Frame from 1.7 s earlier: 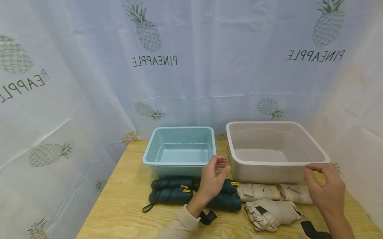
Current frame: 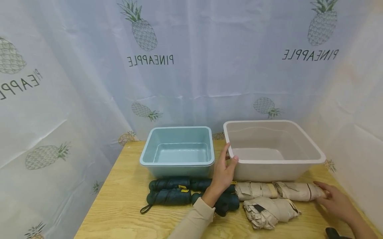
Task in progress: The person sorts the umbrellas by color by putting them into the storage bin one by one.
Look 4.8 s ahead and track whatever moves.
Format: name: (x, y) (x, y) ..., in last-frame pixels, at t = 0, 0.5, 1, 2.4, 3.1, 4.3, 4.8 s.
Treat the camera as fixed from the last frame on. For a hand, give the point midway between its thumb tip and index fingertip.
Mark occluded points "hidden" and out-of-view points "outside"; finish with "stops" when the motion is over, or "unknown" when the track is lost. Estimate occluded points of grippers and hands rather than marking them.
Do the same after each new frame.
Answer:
rolled beige folding umbrella: (300, 192) (300, 191) (299, 192) (301, 190) (301, 190) (301, 188) (304, 185)
right hand: (319, 191) (317, 191) (318, 193) (322, 187) (322, 185) (322, 182) (325, 179)

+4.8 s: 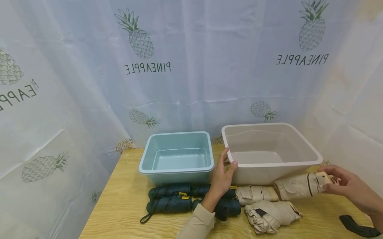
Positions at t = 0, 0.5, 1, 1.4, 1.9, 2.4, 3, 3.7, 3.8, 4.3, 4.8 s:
rolled beige folding umbrella: (303, 186) (303, 182) (299, 179) (297, 175) (294, 161) (288, 146) (276, 136) (265, 133) (264, 133) (258, 134) (253, 137)
right hand: (322, 178) (326, 174) (324, 168) (322, 162) (322, 150) (314, 137) (301, 129) (287, 125) (285, 125) (274, 125) (266, 128)

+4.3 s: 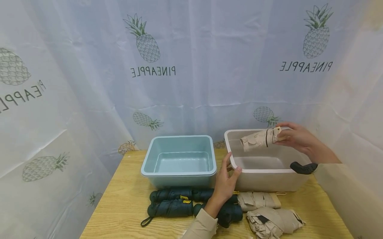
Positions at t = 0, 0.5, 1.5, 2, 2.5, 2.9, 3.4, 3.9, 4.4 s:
rolled beige folding umbrella: (262, 139) (256, 142) (246, 148) (244, 152) (248, 154) (251, 157) (253, 162) stops
right hand: (278, 130) (269, 133) (255, 139) (253, 144) (259, 144) (265, 143) (264, 139) (277, 150) (299, 178)

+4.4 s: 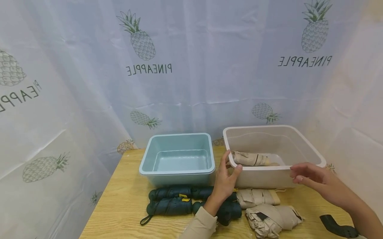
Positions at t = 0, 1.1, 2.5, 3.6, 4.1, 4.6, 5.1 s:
bulky, loosely wrapped beige umbrella: (274, 219) (274, 219) hidden (270, 214) (271, 213) (273, 212) (275, 204)
right hand: (298, 176) (293, 212) unknown

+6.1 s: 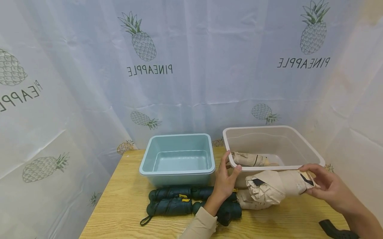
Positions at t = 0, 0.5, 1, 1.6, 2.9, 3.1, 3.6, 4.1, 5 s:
bulky, loosely wrapped beige umbrella: (279, 185) (281, 178) (282, 172) (282, 156) (268, 138) (265, 137) (260, 140) (253, 141) (249, 140)
right hand: (307, 182) (309, 175) (312, 168) (311, 153) (292, 133) (287, 132) (278, 133) (269, 132) (261, 130)

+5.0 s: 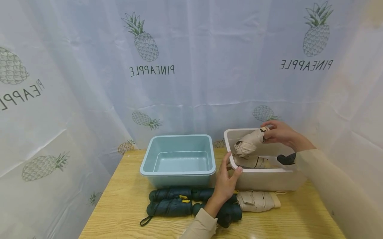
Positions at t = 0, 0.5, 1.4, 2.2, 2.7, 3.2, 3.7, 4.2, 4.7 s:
bulky, loosely wrapped beige umbrella: (251, 142) (249, 146) (253, 150) (254, 154) (258, 156) stops
right hand: (263, 132) (260, 136) (270, 146) (271, 152) (273, 149) (278, 137) (292, 167) (285, 194) (276, 201)

